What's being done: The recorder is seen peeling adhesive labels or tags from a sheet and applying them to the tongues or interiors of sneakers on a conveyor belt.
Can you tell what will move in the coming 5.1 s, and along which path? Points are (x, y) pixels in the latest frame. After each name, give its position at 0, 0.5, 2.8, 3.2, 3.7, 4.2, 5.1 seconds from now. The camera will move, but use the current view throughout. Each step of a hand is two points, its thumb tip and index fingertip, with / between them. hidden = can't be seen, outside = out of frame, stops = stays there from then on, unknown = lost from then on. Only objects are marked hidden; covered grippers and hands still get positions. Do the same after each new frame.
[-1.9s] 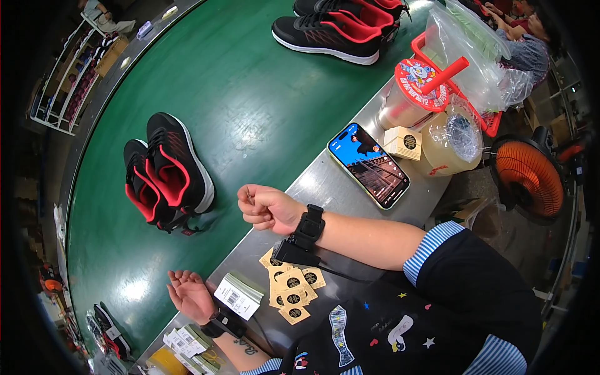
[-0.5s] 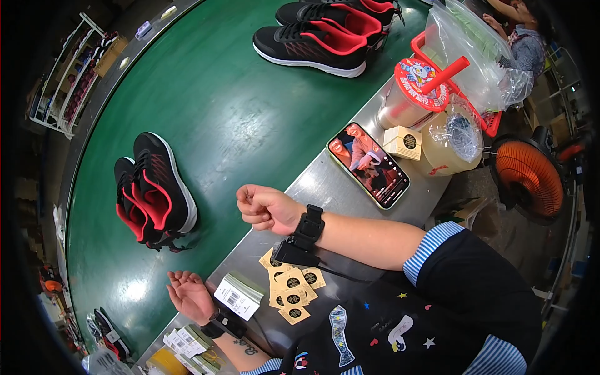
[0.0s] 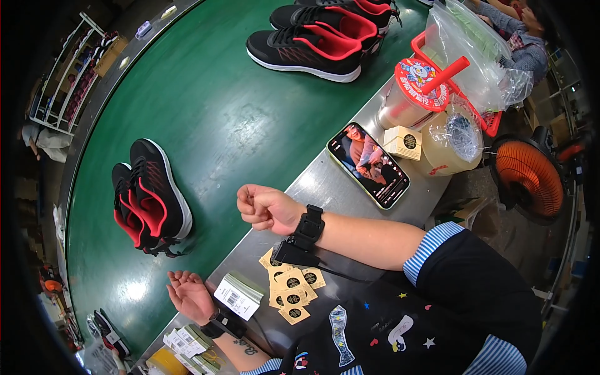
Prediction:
white barcode tag: hidden hidden hidden hidden hidden (229, 292) (256, 302)
right hand: (254, 211)/(247, 200) (247, 203)/(241, 201) (248, 191)/(243, 201) (249, 193)/(243, 202) (239, 199)/(233, 206) (269, 258)/(262, 239) (272, 257)/(272, 250)

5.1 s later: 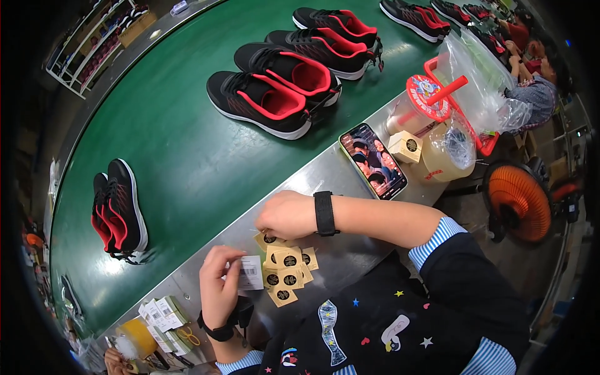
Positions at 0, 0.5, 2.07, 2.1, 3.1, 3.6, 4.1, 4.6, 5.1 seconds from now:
pair of black and red sneakers: (274, 90) (274, 90) (274, 90) (274, 90) (231, 116) (180, 167) (171, 171) (180, 168) (176, 176)
white barcode tag: (249, 273) (267, 266) (254, 253) (253, 254) hidden hidden hidden (184, 171) (178, 175)
left hand: (235, 262)/(240, 256) (255, 254)/(261, 245) (233, 245)/(233, 242) (228, 244)/(231, 241) (270, 140)/(241, 131) (204, 227)/(187, 202) (184, 178)/(181, 166) (169, 179)/(166, 178) (166, 188)/(164, 186)
right hand: (272, 234)/(274, 227) (273, 244)/(271, 241) (250, 236)/(236, 223) (250, 236)/(236, 223) (265, 232)/(266, 231) (209, 151)/(210, 152) (203, 163)/(205, 161) (188, 165)/(186, 160) (184, 170)/(180, 165)

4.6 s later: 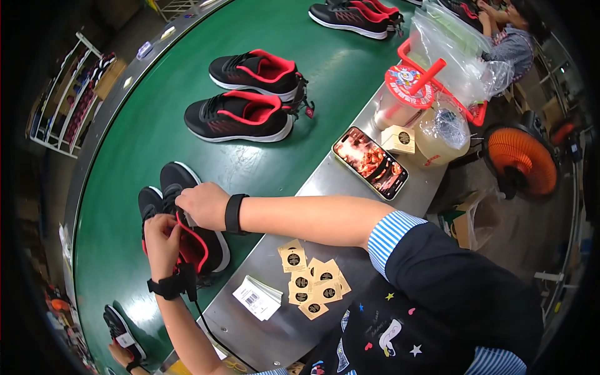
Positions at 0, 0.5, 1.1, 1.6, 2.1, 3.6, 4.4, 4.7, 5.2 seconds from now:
pair of black and red sneakers: (184, 220) (182, 229) (145, 294) stops
pair of black and red sneakers: (247, 97) (247, 97) (247, 97) (247, 97) (247, 97) (195, 153) (203, 173) (182, 215) (123, 317)
white barcode tag: (188, 217) (184, 222) (183, 233) (183, 242) (180, 250) (167, 271) stops
tan tag with black round logo: (293, 259) (293, 259) (293, 259) (293, 259) (293, 259) (288, 259) (285, 247) (276, 247) (277, 246)
left hand: (176, 228)/(174, 227) (176, 237)/(173, 236) (156, 231)/(158, 237) (166, 241)/(160, 230) (168, 250)/(155, 238) (250, 146)/(217, 124) (238, 211)/(217, 198) (208, 266)/(188, 254) (245, 298)/(232, 292)
right hand: (191, 210)/(187, 206) (189, 216)/(183, 213) (178, 219)/(176, 218) (172, 233)/(171, 232) (172, 243)/(170, 240) (292, 260)/(288, 239) (284, 241)/(274, 232) (276, 241)/(274, 233) (273, 240)/(273, 236)

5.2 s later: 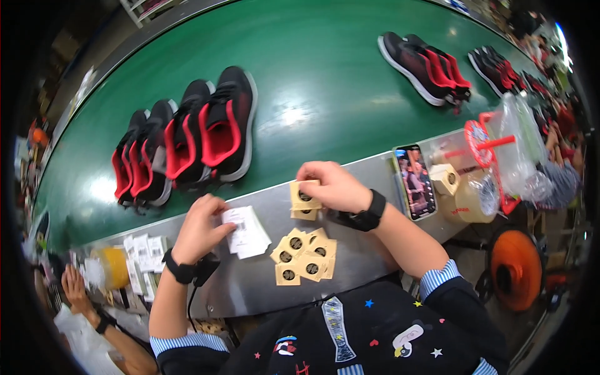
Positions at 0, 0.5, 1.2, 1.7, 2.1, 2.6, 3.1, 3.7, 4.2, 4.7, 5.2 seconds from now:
pair of black and red sneakers: (424, 69) (424, 69) (424, 69) (424, 69) (424, 69) (427, 69) (414, 74) (275, 89) (266, 90) (266, 99) (256, 105)
white barcode tag: (240, 228) (286, 217) (292, 194) (296, 188) (315, 167) hidden hidden (302, 122) (303, 101) (303, 83) (283, 92)
tan tag with black round logo: (305, 194) (276, 196) hidden hidden hidden hidden hidden hidden hidden hidden hidden
left hand: (232, 226)/(224, 213) (262, 206)/(264, 202) (269, 185)/(268, 180) (271, 184)/(277, 181) (305, 156)/(301, 158) (428, 100)/(429, 75) (417, 105)/(401, 85) (253, 156)/(251, 129) (260, 109)/(260, 98) (248, 111)/(252, 99) (237, 115)/(240, 106)
right hand: (303, 187)/(301, 186) (286, 195)/(289, 194) (307, 186)/(298, 168) (297, 185)/(288, 161) (307, 166)/(303, 172) (281, 183)/(280, 190) (276, 188)/(275, 191) (302, 133)/(302, 135) (289, 101)/(290, 104) (269, 106)/(270, 108) (259, 107)/(259, 108)

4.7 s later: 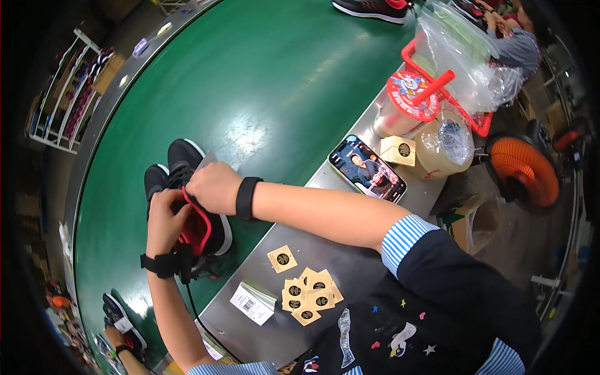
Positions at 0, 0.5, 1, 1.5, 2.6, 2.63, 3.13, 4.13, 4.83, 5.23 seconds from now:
pair of black and red sneakers: (188, 200) (186, 207) (181, 215) (162, 257) stops
white barcode tag: (207, 162) (196, 185) (186, 209) (179, 222) (178, 254) stops
left hand: (187, 209)/(184, 196) (183, 216)/(179, 207) (170, 218)/(167, 221) (169, 220)/(170, 211) (281, 315)/(247, 288) (280, 314)/(247, 288) (275, 307)/(252, 289) (195, 311)/(189, 302) (193, 301)/(208, 312) (196, 300)/(203, 297)
right hand: (199, 194)/(201, 193) (193, 199)/(194, 198) (190, 196)/(185, 191) (181, 210)/(178, 212) (264, 224)/(256, 221) (264, 225)/(255, 223) (255, 241)/(249, 242) (258, 240)/(251, 241) stops

